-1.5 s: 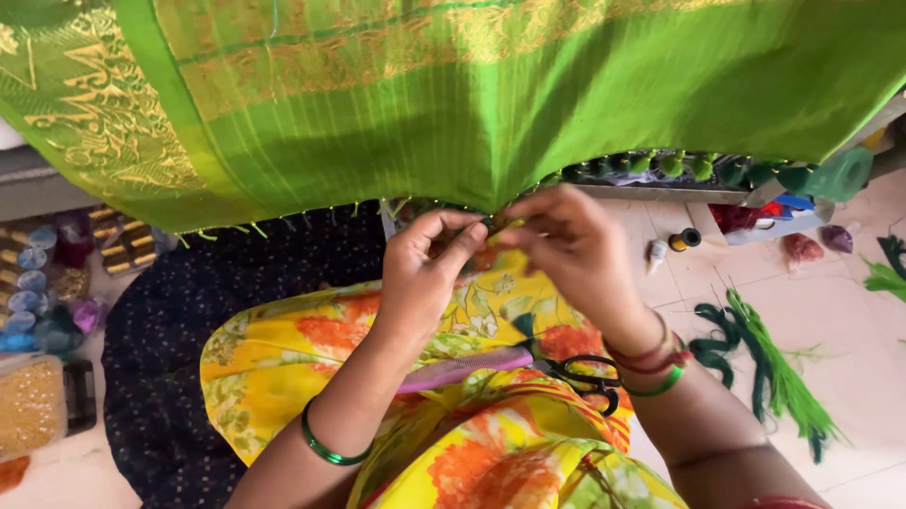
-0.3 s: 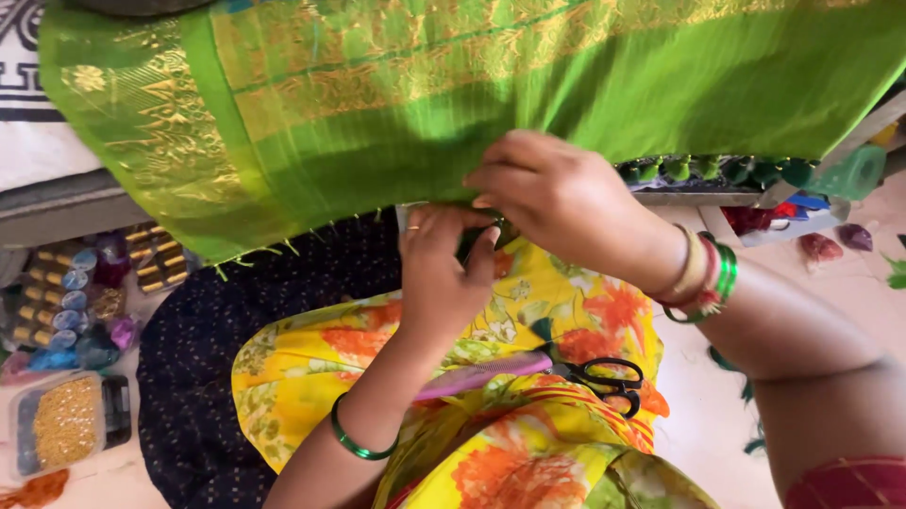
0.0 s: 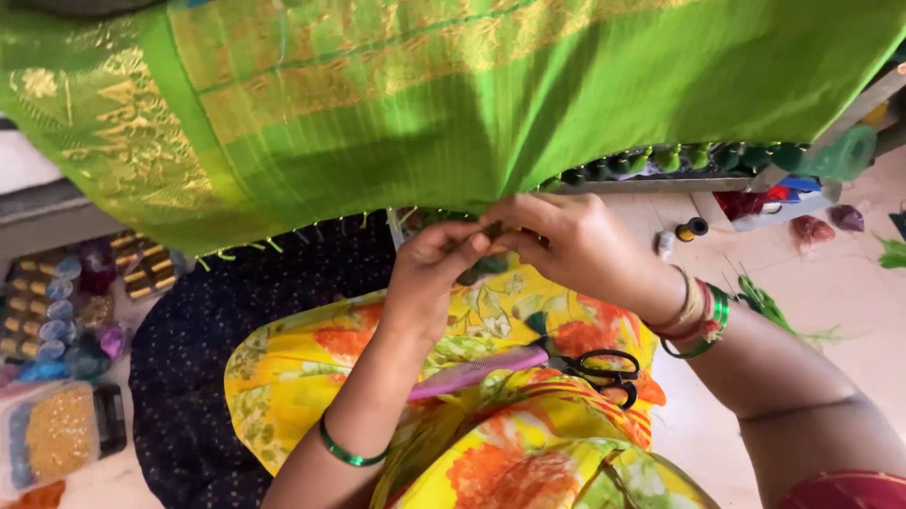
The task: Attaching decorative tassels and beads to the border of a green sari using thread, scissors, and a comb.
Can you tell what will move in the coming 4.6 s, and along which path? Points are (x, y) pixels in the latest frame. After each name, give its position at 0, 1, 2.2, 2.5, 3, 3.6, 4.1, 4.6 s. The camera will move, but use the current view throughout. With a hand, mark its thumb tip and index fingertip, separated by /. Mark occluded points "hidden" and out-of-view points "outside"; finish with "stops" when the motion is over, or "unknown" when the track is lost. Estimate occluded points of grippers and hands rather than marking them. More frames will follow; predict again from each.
long dark green thread bundle: (487, 260) hidden (504, 257) (508, 252) (483, 257) (505, 257) (492, 261) (522, 257)
green sari with gold border: (453, 106) (453, 103) (470, 113) (471, 114) (476, 116) (482, 113) (479, 118) (491, 119)
left hand: (482, 240)/(487, 232) (485, 233)/(487, 216) (502, 240)/(490, 235) (477, 232)/(470, 231) (516, 249)/(511, 245) (510, 247)/(509, 245) (499, 244)/(504, 242) (514, 267)/(519, 262)
right hand: (506, 235)/(498, 216) (500, 208)/(484, 199) (515, 230)/(515, 230) (514, 231)/(517, 226) (527, 231)/(529, 224) (541, 240)/(531, 222) (528, 242)/(518, 226) (544, 224)/(532, 218)

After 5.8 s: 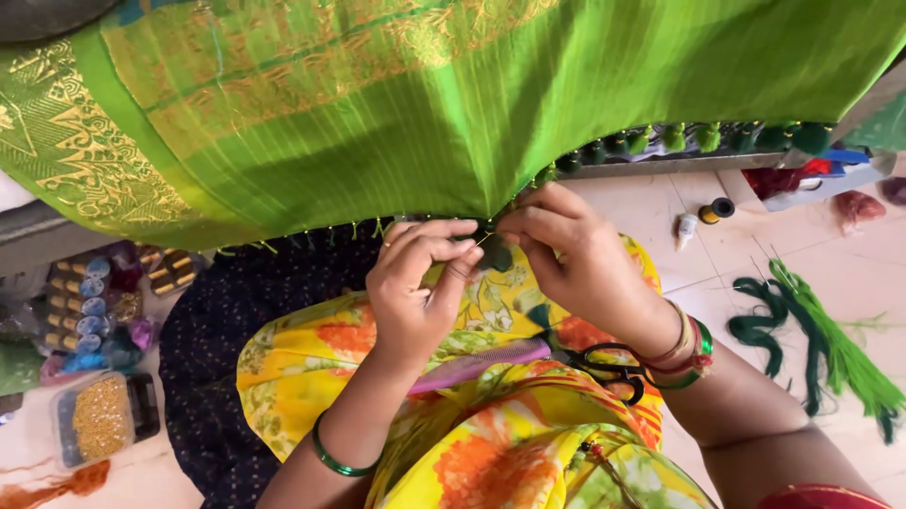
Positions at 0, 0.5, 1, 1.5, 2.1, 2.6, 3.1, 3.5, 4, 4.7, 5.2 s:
black-handled scissors: (589, 368) (589, 368) (589, 368) (589, 368) (589, 368) (589, 368) (589, 368) (589, 368) (576, 376) (628, 369) (649, 326)
long dark green thread bundle: (493, 253) (488, 250) (469, 247) (482, 258) (480, 260) (494, 262) (492, 256) (475, 256) (487, 233) (464, 234) (454, 217)
green sari with gold border: (450, 107) (449, 97) (448, 103) (420, 113) (428, 110) (449, 108) (441, 108) (425, 113) (400, 101) stops
left hand: (476, 247)/(464, 246) (465, 215)/(458, 222) (500, 238)/(499, 229) (475, 237)/(476, 236) (479, 246)/(474, 241) (494, 250)/(486, 247) (467, 230)/(456, 235) (458, 238)/(452, 243) (473, 233)/(469, 232) (469, 216)/(459, 215) (458, 214)/(453, 218)
right hand: (520, 235)/(505, 228) (542, 237)/(509, 230) (532, 252)/(523, 241) (500, 233)/(487, 218) (512, 236)/(501, 227) (530, 237)/(533, 211) (536, 234)/(540, 233) (514, 247)/(513, 244) (591, 377)/(578, 362) (662, 393)/(653, 372) (674, 384)/(678, 366)

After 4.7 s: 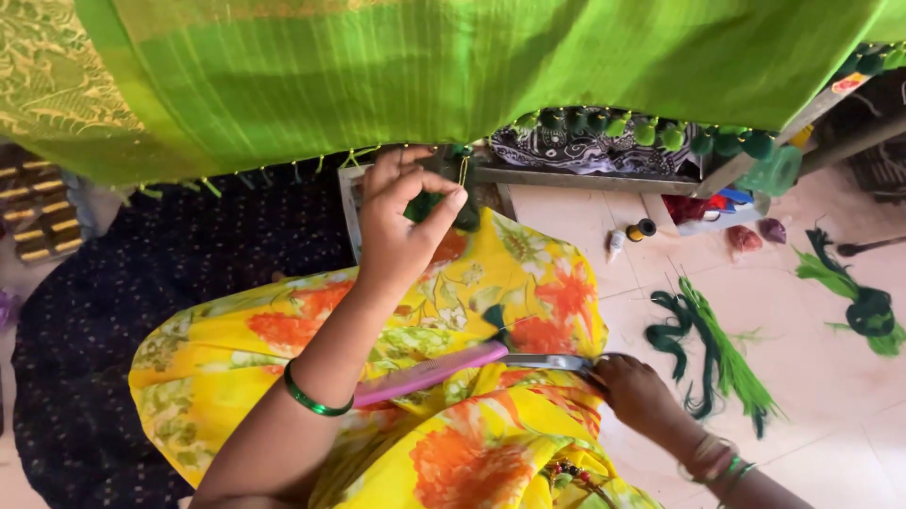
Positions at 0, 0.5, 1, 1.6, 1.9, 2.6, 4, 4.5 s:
black-handled scissors: (569, 365) (599, 321) (571, 262) (608, 220) (581, 201) (560, 218) (521, 290) (521, 290)
long dark green thread bundle: (450, 209) (442, 191) (435, 193) (461, 199) (460, 216) (443, 219) (384, 258) (526, 170)
left hand: (458, 192)/(447, 189) (445, 189)/(441, 191) (435, 189)/(431, 192) (467, 173)/(476, 172) (466, 182)/(476, 180) (442, 194)/(450, 194) (302, 285)/(318, 285) (396, 238)/(387, 236)
right hand: (595, 389)/(589, 369) (615, 376)/(618, 360) (595, 321)/(613, 313) (630, 299)/(665, 261) (610, 276)/(644, 237) (593, 273)/(620, 245) (467, 211)/(451, 205) (493, 202)/(497, 186)

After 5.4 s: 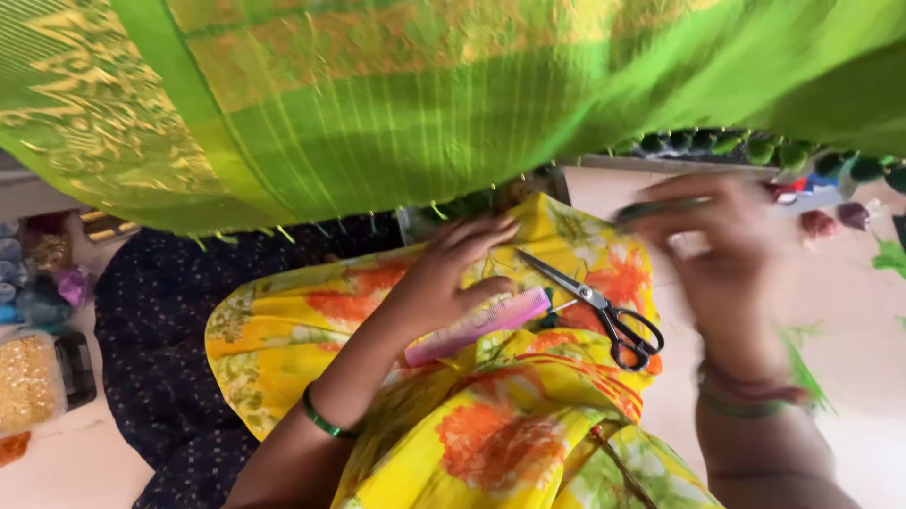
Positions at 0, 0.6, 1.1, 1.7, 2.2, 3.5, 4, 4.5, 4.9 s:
long dark green thread bundle: (662, 211) (649, 249) (635, 241) (530, 242) hidden hidden hidden hidden hidden
left hand: (509, 286)/(509, 234) (486, 292)/(482, 285) (490, 198)/(487, 179) (492, 225)/(494, 226) (509, 250)/(507, 244) (511, 261)/(513, 257) stops
right hand: (662, 232)/(660, 233) outside/(883, 208) (708, 199)/(698, 195) (563, 227)/(557, 216) (562, 230)/(540, 219) (556, 230)/(543, 226) (556, 230)/(541, 224) (556, 234)/(537, 231) (545, 258)/(548, 241)

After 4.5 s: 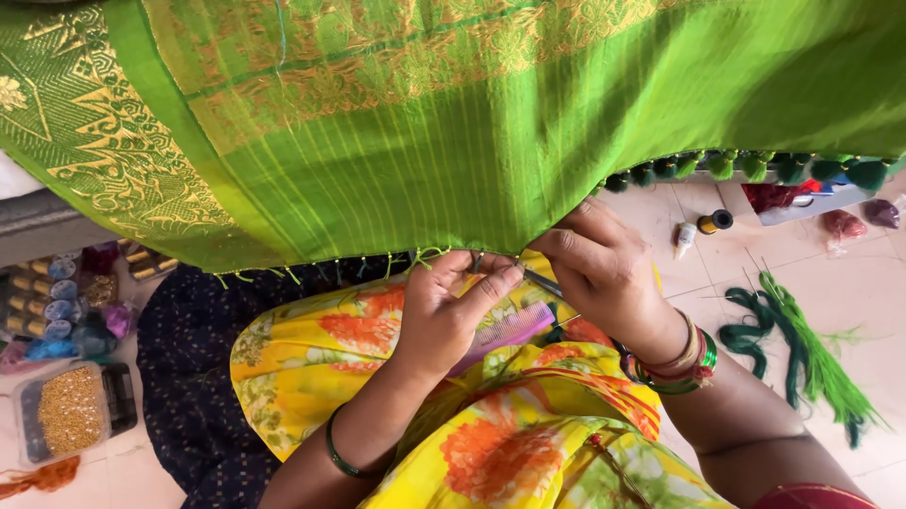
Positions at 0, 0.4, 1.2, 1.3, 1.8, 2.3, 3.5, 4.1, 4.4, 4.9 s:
long dark green thread bundle: hidden hidden (530, 281) (527, 283) (531, 256) (536, 230) (521, 264) (520, 264) (521, 280) (507, 270)
green sari with gold border: (460, 122) (460, 122) (469, 113) (480, 118) (468, 119) (461, 105) (463, 105) (472, 97) (450, 100) (459, 105)
left hand: (510, 276)/(514, 270) (511, 279)/(514, 274) (525, 259)/(543, 257) (526, 262)/(542, 264) (523, 255)/(535, 272) (519, 228)/(534, 243) (534, 274)/(543, 273) (502, 287)/(505, 261) (516, 308)/(512, 262) (521, 286)/(501, 277)
right hand: (552, 247)/(532, 245) (541, 271)/(541, 255) (585, 239)/(577, 242) (578, 243)/(575, 234) (557, 211)/(570, 212) (546, 196)/(548, 188) (598, 233)/(607, 234) (623, 232)/(638, 235) (585, 236)/(610, 239) (580, 230)/(603, 224)

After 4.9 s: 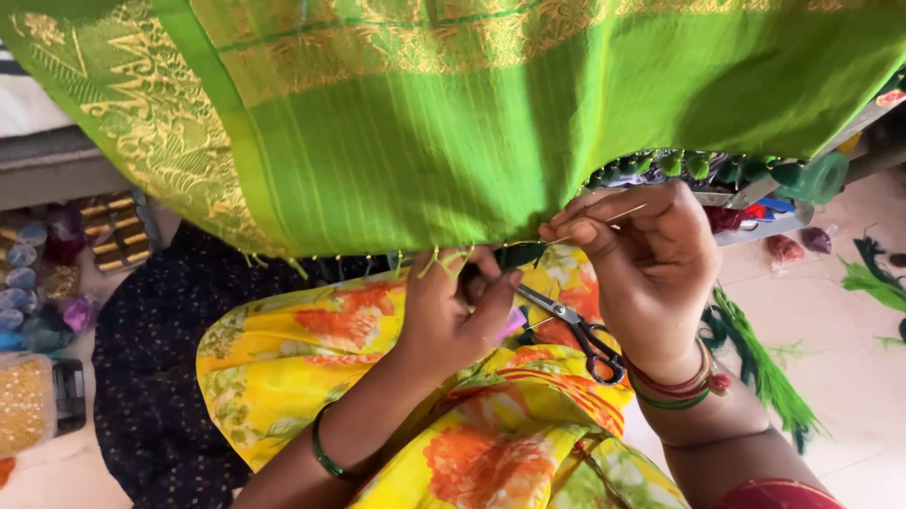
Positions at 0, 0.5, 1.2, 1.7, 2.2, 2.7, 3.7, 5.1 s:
pink comb: (511, 324) (511, 324) (511, 324) (511, 324) (511, 324) (511, 324) (511, 324) (469, 357)
long dark green thread bundle: (507, 262) (512, 247) (532, 280) (619, 364) (646, 333) (675, 286) (491, 287) (464, 239)
green sari with gold border: (460, 113) (461, 114) (463, 114) (453, 105) (449, 94) (444, 99) (453, 109) (452, 131)
left hand: (516, 281)/(497, 273) (530, 275)/(519, 258) (509, 266)/(507, 269) (488, 246)/(483, 253) (496, 218)/(492, 229) (487, 241)/(495, 234) (489, 240)/(498, 236) (491, 197)/(500, 198)
right hand: (579, 221)/(601, 214) (567, 233)/(587, 223) (632, 316)/(625, 311) unknown

